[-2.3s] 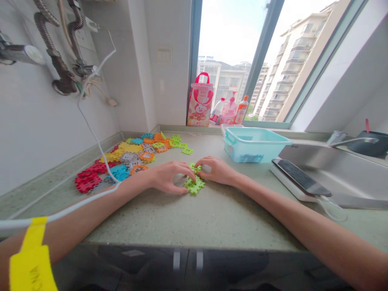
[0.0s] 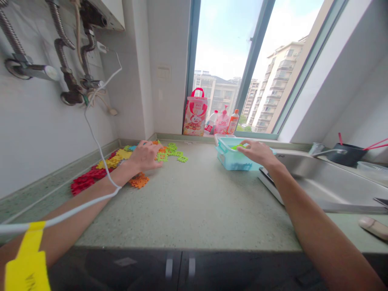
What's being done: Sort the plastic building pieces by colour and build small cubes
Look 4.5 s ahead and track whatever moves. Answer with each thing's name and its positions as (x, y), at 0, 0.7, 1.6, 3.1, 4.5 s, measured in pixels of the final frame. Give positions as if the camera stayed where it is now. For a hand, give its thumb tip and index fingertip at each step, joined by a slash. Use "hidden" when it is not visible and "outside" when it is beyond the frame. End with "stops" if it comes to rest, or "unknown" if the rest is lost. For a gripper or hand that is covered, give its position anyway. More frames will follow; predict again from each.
green square building piece: (161, 157) (180, 166) (239, 142) hidden hidden
stack of green building pieces: (178, 155) (178, 155) (178, 155) (191, 184) (190, 185)
left hand: (162, 161)/(162, 150) (178, 174)/(182, 159) (182, 174)/(178, 164) (134, 146)/(134, 145) (162, 173)/(168, 175)
right hand: (238, 148)/(239, 147) (199, 175)/(194, 164) (243, 141)/(244, 140) (189, 193)/(182, 177) (197, 183)/(190, 174)

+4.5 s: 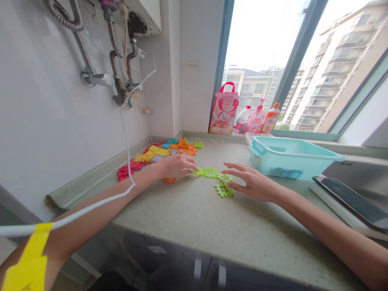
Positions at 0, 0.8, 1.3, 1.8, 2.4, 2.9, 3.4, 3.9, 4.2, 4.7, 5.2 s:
stack of green building pieces: (222, 186) (222, 186) (222, 186) (222, 186) (222, 186) (224, 181) (220, 182) (221, 184) (221, 184) (227, 186) (228, 192)
left hand: (191, 169)/(196, 173) (173, 163)/(170, 163) (170, 162)/(174, 164) (192, 171)/(198, 172) (193, 176)/(195, 170) (212, 180)/(210, 170) (209, 184)/(211, 176) (205, 183)/(212, 175) (207, 182)/(212, 172) (218, 189)/(222, 175) (222, 202)/(220, 180)
right hand: (228, 184)/(220, 174) (229, 185)/(221, 175) (261, 158)/(253, 148) (267, 166)/(257, 160) (245, 184)/(236, 177) (237, 184)/(232, 176) (230, 198)/(225, 189) (233, 188)/(226, 180) (232, 186)/(226, 183) (236, 183)/(232, 176) (243, 176)/(241, 171)

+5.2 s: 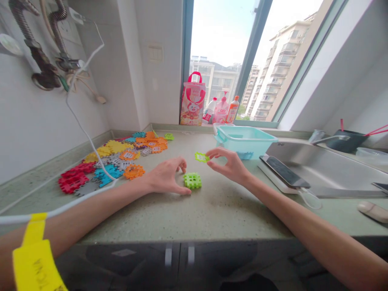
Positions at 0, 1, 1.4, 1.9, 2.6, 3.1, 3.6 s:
stack of green building pieces: (192, 181) (192, 177) (191, 177) (193, 172) stops
left hand: (189, 192)/(187, 171) (187, 186)/(191, 164) (187, 185)/(189, 162) (188, 178)/(187, 157) (190, 179)/(192, 163) (187, 175)/(188, 172) (187, 176)/(187, 174)
right hand: (207, 164)/(205, 160) (199, 187)/(194, 176) (199, 186)/(194, 175) (200, 177)/(194, 169) (201, 175)/(197, 170) stops

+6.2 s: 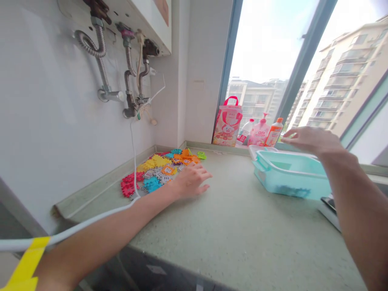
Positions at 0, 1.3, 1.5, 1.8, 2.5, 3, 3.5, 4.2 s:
bunch of green building pieces: (201, 155) (201, 155) (201, 155) (201, 157) (222, 187) (238, 212) stops
left hand: (209, 187)/(211, 179) (210, 191)/(206, 189) (210, 191)/(208, 190) (210, 191)/(207, 189) (211, 194)/(214, 181) (218, 205)/(225, 190) (213, 195)/(213, 189) (236, 222)/(233, 206)

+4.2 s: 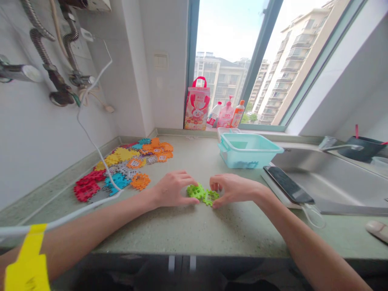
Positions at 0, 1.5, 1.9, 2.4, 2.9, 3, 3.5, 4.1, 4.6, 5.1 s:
bunch of green building pieces: (202, 195) (191, 181) (197, 167) (244, 135) hidden hidden hidden hidden hidden hidden
left hand: (198, 202)/(197, 189) (188, 190)/(190, 169) (188, 184)/(191, 164) (189, 189)/(194, 171) (189, 195)/(195, 176) (190, 196)/(196, 177) (186, 195)/(193, 185) (166, 171)/(171, 166) (125, 149)/(116, 149) (128, 157)/(108, 160)
right hand: (215, 207)/(215, 193) (198, 193)/(195, 181) (205, 171)/(199, 166) (245, 137)/(250, 138) (235, 141)/(241, 141) (238, 125)/(244, 125) (200, 175)/(205, 181) (193, 181)/(188, 178) (198, 173)/(194, 165) (202, 176)/(199, 172)

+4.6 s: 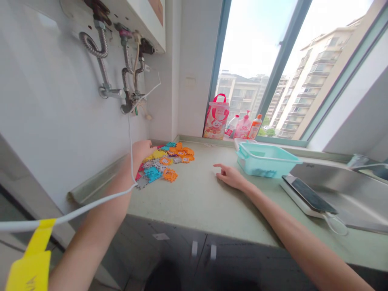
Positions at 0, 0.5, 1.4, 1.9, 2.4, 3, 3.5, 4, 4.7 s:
bunch of orange building pieces: (170, 175) (170, 175) (170, 175) (171, 175) (198, 176) (209, 179) stops
left hand: (160, 148)/(152, 148) (160, 155)/(144, 156) (172, 164)/(171, 159) (168, 180)/(177, 171) (198, 181)/(197, 174) (183, 157)/(184, 156) (180, 155)/(176, 153) (187, 161)/(185, 157) (181, 159)/(181, 150)
right hand: (219, 174)/(214, 168) (223, 177)/(219, 173) (225, 179)/(219, 177) (224, 179)/(219, 177) (224, 177)/(219, 175) (214, 186)/(208, 172) (214, 185)/(206, 177) stops

